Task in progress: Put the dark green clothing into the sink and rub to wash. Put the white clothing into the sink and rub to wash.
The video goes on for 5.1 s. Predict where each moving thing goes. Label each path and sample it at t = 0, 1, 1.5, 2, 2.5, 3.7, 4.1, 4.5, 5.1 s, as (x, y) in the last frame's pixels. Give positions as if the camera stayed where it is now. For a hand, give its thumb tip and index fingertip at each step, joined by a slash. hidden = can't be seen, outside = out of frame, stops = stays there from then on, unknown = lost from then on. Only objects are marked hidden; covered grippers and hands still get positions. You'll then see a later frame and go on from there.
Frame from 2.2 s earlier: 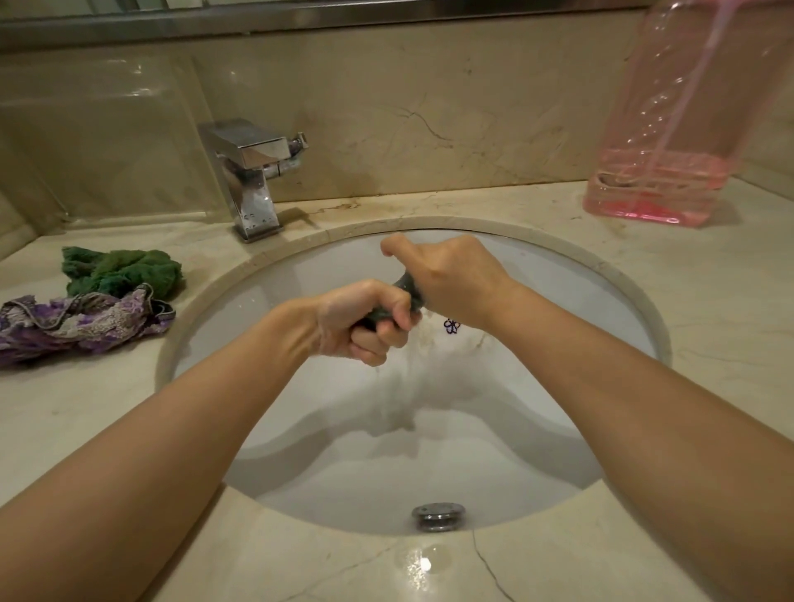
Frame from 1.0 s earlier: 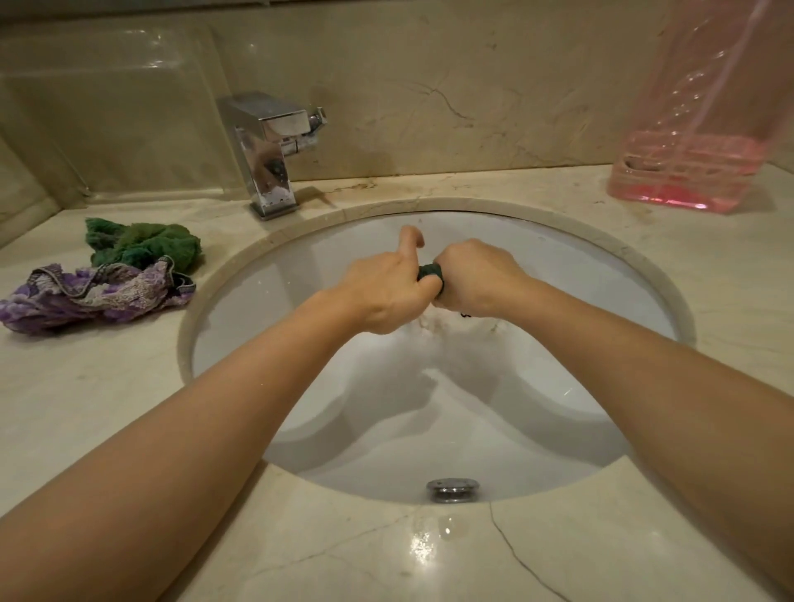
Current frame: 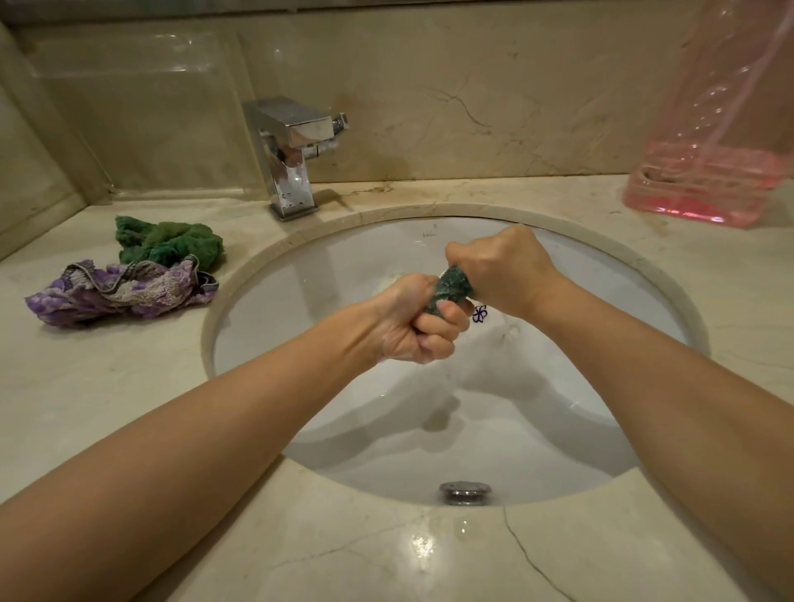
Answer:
dark green cloth: (450, 288) (445, 294) (454, 281) (464, 276) (438, 284) (158, 239) stops
white cloth with flower mark: (453, 328) (453, 328) (453, 328) (453, 328) (453, 328) (453, 328) (453, 328) (453, 328) (415, 268)
left hand: (457, 303)/(451, 302) (447, 329)/(431, 310) (462, 313)/(434, 300) (483, 314)/(459, 307) (467, 290)/(435, 316) (129, 245)/(113, 210) (394, 295)/(397, 279) (358, 357)/(342, 349) (413, 284)/(382, 238)
right hand: (480, 259)/(472, 272) (464, 284)/(464, 289) (471, 272)/(468, 272) (470, 255)/(467, 263) (455, 285)/(452, 277) (409, 348)/(399, 344) (429, 336)/(417, 320) (418, 335)/(405, 303) (439, 230)/(441, 226)

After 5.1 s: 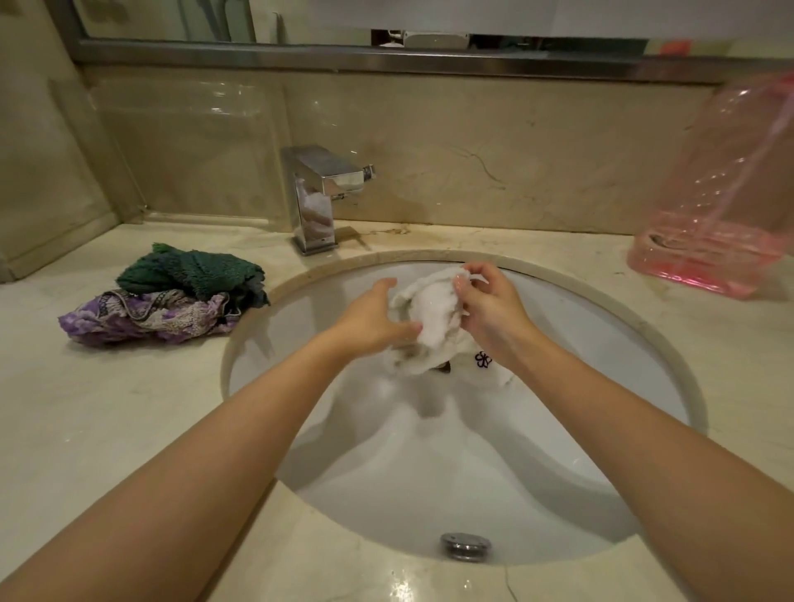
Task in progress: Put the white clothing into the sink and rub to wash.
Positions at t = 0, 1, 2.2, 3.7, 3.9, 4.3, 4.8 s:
white cloth with flower mark: (432, 320) (436, 409) (437, 350) (428, 371) (428, 377) (407, 414) (429, 374)
left hand: (423, 326)/(396, 279) (399, 375)/(377, 356) (445, 322)/(439, 287) (423, 275)/(444, 292) (434, 308)/(447, 325) (412, 316)/(427, 321) (394, 277)/(413, 304)
right hand: (452, 278)/(455, 274) (438, 338)/(450, 331) (478, 243)/(468, 277) (439, 266)/(449, 318) (448, 265)/(452, 310) (404, 307)/(417, 340) (444, 282)/(435, 260)

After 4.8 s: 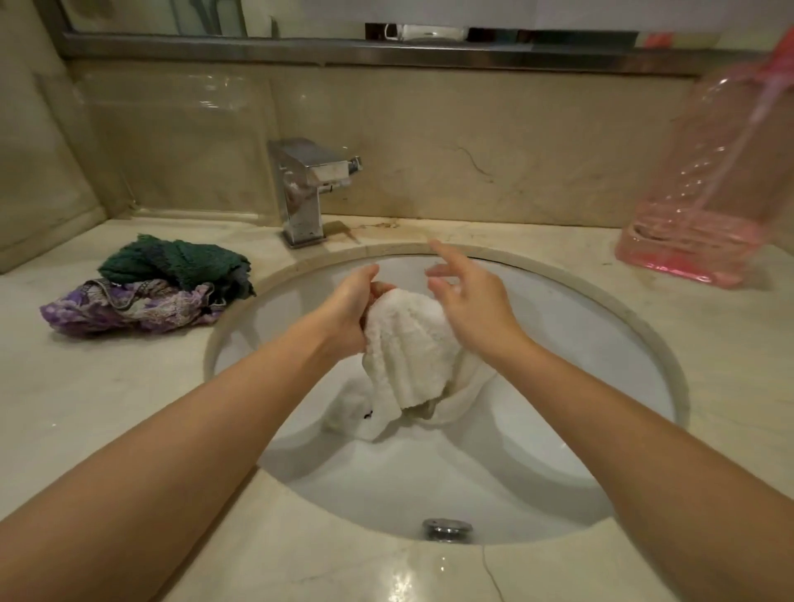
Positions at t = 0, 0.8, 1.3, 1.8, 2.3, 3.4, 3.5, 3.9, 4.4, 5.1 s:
white cloth with flower mark: (409, 357) (429, 330) (412, 371) (415, 389) (428, 358) (438, 343) (435, 340) (427, 372) (430, 394) (438, 365)
left hand: (380, 267)/(400, 294) (406, 239)/(416, 258) (407, 292)/(428, 301) (408, 300)/(422, 305) (426, 296)/(448, 312) (437, 266)/(440, 293) (429, 256)/(427, 284) (434, 275)/(453, 290) (418, 296)/(427, 314) (436, 345)/(403, 357)
right hand: (430, 272)/(421, 250) (457, 240)/(462, 273) (419, 255)/(428, 285) (402, 278)/(414, 307) (444, 264)/(440, 294) (487, 235)/(468, 269) (485, 232)/(484, 275) (436, 253)/(440, 304) (411, 255)/(427, 313) (499, 249)/(499, 295)

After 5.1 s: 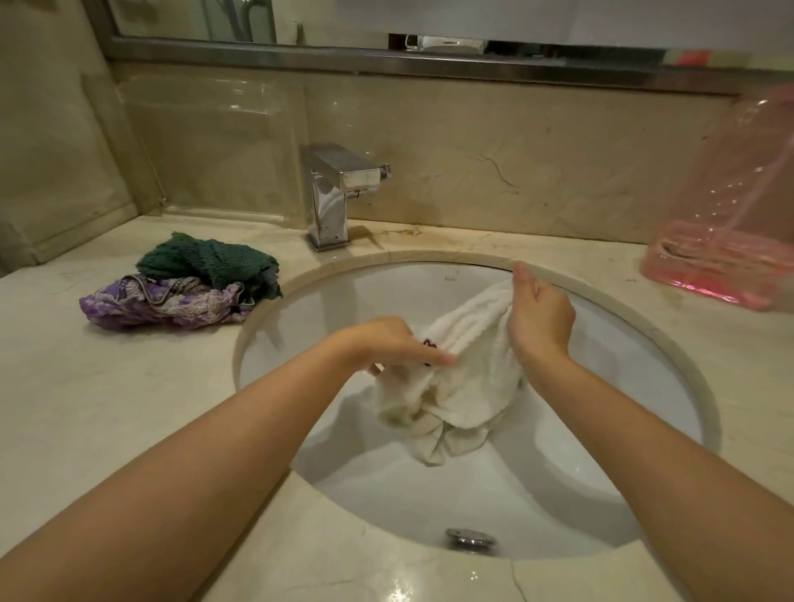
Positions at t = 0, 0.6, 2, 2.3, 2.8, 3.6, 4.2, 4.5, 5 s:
white cloth with flower mark: (459, 375) (446, 362) (429, 408) (432, 409) (450, 378) (468, 368) (439, 388) (445, 395) (458, 389)
left hand: (459, 354)/(423, 364) (409, 288)/(415, 292) (427, 301)/(438, 309) (428, 304)/(436, 308) (435, 321)/(435, 316) (480, 303)/(469, 338) (426, 280)/(448, 306) (445, 304)/(463, 316) (451, 304)/(475, 318)
right hand: (526, 261)/(524, 307) (455, 290)/(442, 324) (424, 280)/(439, 327) (423, 285)/(442, 328) (471, 277)/(469, 314) (500, 253)/(489, 277) (414, 275)/(436, 308) (455, 268)/(455, 318) (480, 264)/(477, 308)

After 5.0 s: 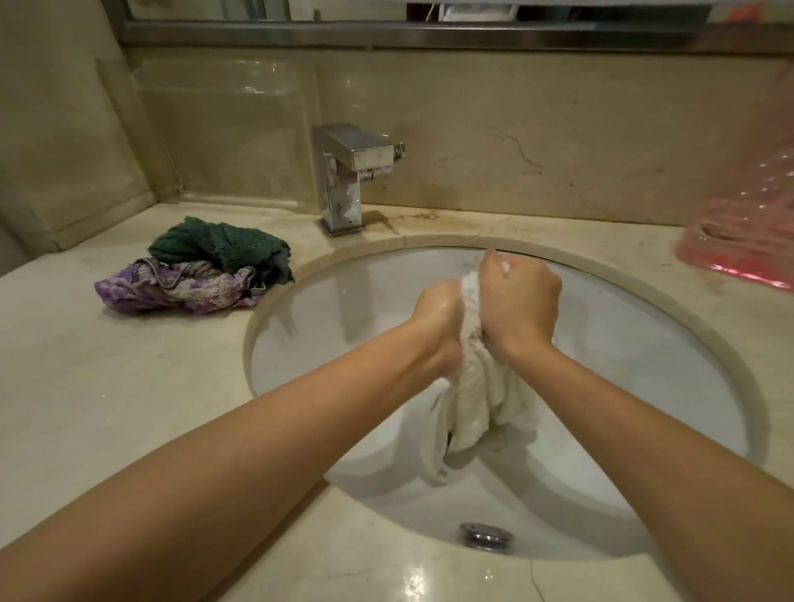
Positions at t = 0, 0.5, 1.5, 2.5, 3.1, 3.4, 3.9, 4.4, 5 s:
white cloth with flower mark: (475, 379) (484, 371) (485, 347) (467, 397) (480, 367) (479, 380) (461, 365) (429, 403) (451, 391)
left hand: (469, 290)/(494, 304) (471, 278)/(493, 299) (472, 234)/(466, 262) (438, 293)/(453, 303) (466, 268)/(483, 301) (485, 374)/(452, 310) (440, 283)/(432, 296) (457, 262)/(475, 292) (433, 283)/(462, 294)
right hand: (499, 247)/(497, 293) (506, 269)/(502, 281) (528, 218)/(541, 281) (446, 259)/(464, 313) (514, 251)/(520, 300) (504, 265)/(519, 275) (473, 312)/(475, 324) (414, 255)/(429, 308) (446, 251)/(449, 301)

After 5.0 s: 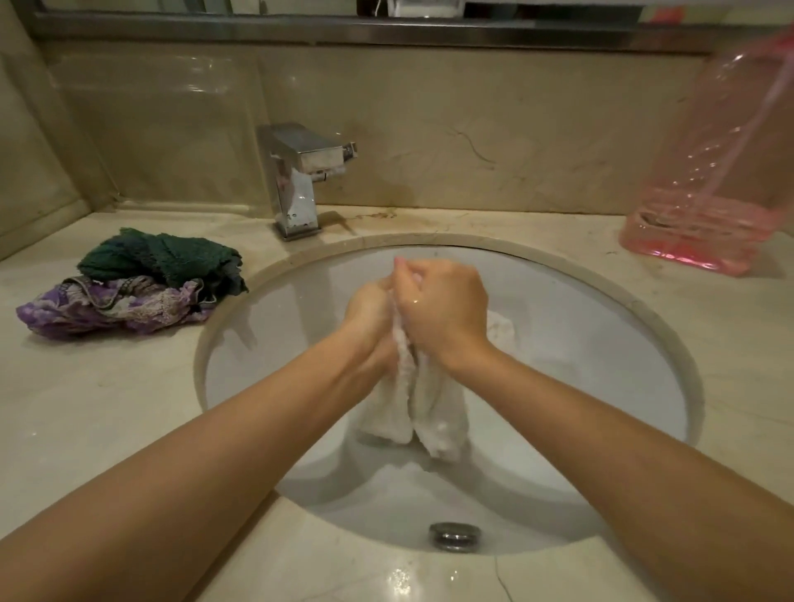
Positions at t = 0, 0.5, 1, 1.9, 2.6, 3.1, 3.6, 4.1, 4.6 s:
white cloth with flower mark: (416, 391) (400, 409) (416, 369) (437, 346) (420, 392) (422, 407) (427, 405) (434, 367) (439, 363)
left hand: (392, 283)/(420, 293) (388, 290)/(407, 295) (396, 269)/(413, 290) (431, 314)/(408, 306) (426, 286)/(434, 303) (401, 288)/(419, 301) (406, 286)/(427, 297) (429, 263)/(436, 304) (433, 309)/(429, 336)
right hand: (401, 251)/(408, 301) (385, 272)/(385, 316) (431, 256)/(442, 260) (487, 243)/(477, 273) (424, 258)/(429, 303) (402, 258)/(418, 309) (406, 260)/(426, 311) (463, 258)/(450, 293) (452, 271)/(449, 283)

